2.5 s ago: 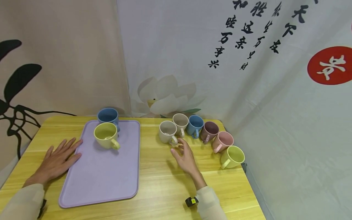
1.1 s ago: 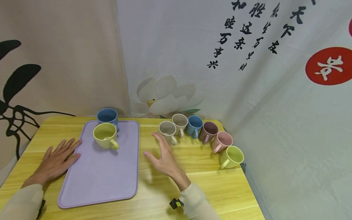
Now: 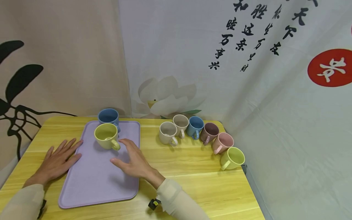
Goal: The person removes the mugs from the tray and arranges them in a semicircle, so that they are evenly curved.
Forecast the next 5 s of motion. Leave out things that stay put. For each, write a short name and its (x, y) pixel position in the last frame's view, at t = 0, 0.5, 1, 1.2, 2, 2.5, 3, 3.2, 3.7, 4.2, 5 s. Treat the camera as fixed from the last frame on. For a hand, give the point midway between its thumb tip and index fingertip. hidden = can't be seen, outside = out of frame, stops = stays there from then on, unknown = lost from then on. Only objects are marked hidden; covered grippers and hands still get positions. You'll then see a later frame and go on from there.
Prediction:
yellow-green mug: (107, 136) (107, 136) (107, 136) (107, 136) (107, 136) (108, 136) (111, 133) (114, 133) (120, 136) (130, 138) (147, 142)
right hand: (113, 149) (111, 146) (110, 146) (111, 146) (112, 147) (112, 148) (116, 148) (119, 149) (126, 151) (138, 151) (154, 153)

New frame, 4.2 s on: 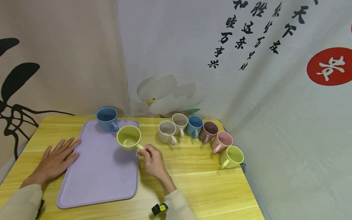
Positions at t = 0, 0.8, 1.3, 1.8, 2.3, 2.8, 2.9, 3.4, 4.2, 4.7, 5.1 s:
yellow-green mug: (129, 137) (146, 141) (155, 144) (158, 145) stops
right hand: (137, 151) (153, 152) (161, 154) (164, 156) (167, 154) (168, 149) (169, 148) (172, 146) (169, 137) (152, 131) (134, 128)

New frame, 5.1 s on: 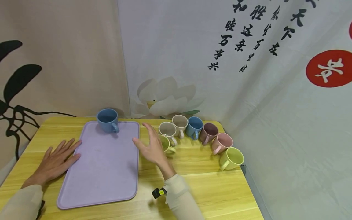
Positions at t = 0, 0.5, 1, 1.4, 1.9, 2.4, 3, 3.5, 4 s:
wide blue mug: (108, 120) (108, 120) (108, 120) (108, 120) (108, 120) (110, 124) (109, 127) (113, 137) (121, 147)
right hand: (135, 129) (118, 129) (114, 129) (112, 130) (109, 131) (111, 134) (114, 139) (120, 148) (131, 158)

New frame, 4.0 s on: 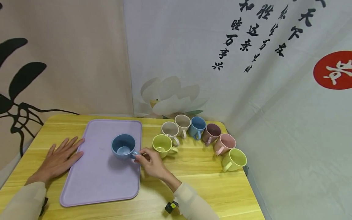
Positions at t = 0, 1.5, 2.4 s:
wide blue mug: (124, 146) (157, 165) (161, 165)
right hand: (133, 157) (166, 169) (170, 168)

